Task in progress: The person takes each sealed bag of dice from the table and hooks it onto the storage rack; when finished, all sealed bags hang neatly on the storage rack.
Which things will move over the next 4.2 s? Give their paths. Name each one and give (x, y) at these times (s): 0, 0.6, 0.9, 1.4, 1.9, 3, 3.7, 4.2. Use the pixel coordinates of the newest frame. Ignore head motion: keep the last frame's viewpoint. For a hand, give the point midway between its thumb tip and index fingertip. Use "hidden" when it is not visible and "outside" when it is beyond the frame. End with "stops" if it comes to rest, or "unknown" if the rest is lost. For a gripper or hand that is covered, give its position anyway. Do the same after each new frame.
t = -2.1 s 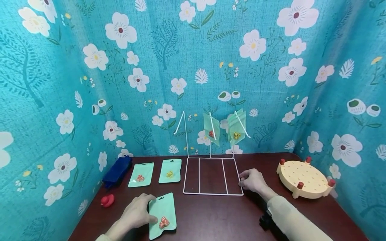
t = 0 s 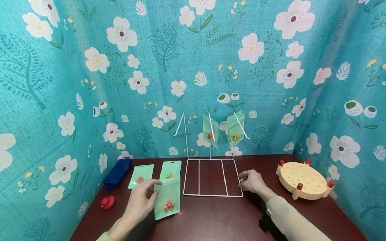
green bag of red dice: (168, 199) (173, 191) (179, 186) (186, 180) (197, 175) (212, 162) (213, 158) (214, 156)
left hand: (163, 189) (169, 182) (174, 178) (181, 170) (192, 166) (206, 150) (207, 145) (207, 144)

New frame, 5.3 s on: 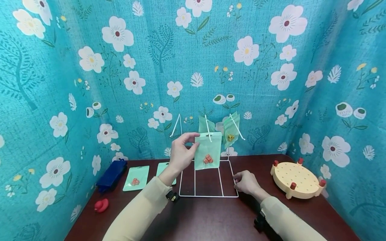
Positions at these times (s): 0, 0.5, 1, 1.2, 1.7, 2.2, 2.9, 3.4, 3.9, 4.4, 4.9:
green bag of red dice: (208, 151) (208, 147) (207, 144) (206, 143) (207, 140) (207, 138) stops
left hand: (203, 139) (203, 134) (202, 131) (201, 130) (201, 127) (201, 125) (195, 157) (146, 173) (144, 179) (137, 177) (134, 173)

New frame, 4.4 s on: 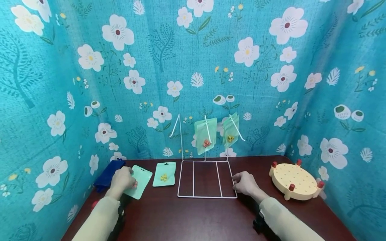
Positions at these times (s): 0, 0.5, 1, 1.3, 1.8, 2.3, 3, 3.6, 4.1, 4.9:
green bag of red dice: (138, 181) (134, 180) (139, 174) (143, 172) (150, 168) (155, 164) (161, 159) (165, 155) (169, 154) (170, 151)
left hand: (136, 177) (132, 173) (137, 167) (140, 165) (146, 162) (150, 159) (154, 153) (159, 149) (163, 148) (164, 145)

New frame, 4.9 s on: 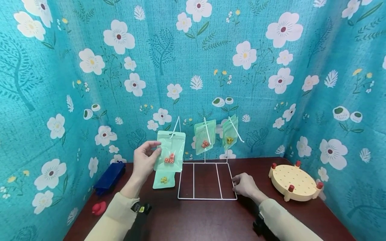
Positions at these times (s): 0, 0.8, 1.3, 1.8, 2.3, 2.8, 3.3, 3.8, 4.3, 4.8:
green bag of red dice: (170, 152) (172, 148) (174, 144) (176, 141) (176, 138) (178, 137) (180, 130) stops
left hand: (164, 146) (166, 142) (168, 139) (169, 136) (170, 134) (172, 134) (168, 136) (163, 166) (168, 177) (159, 172)

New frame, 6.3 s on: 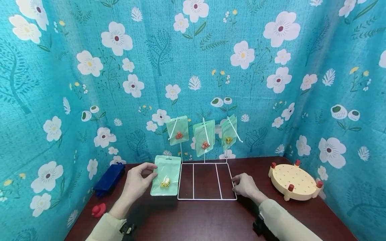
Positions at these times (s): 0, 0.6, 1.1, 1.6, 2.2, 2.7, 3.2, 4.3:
green bag of yellow dice: (166, 175) (168, 169) (168, 164) (168, 159) (170, 156) (171, 154) (171, 152) (175, 142)
left hand: (160, 170) (160, 166) (160, 162) (160, 156) (162, 152) (163, 151) (164, 148) (169, 139)

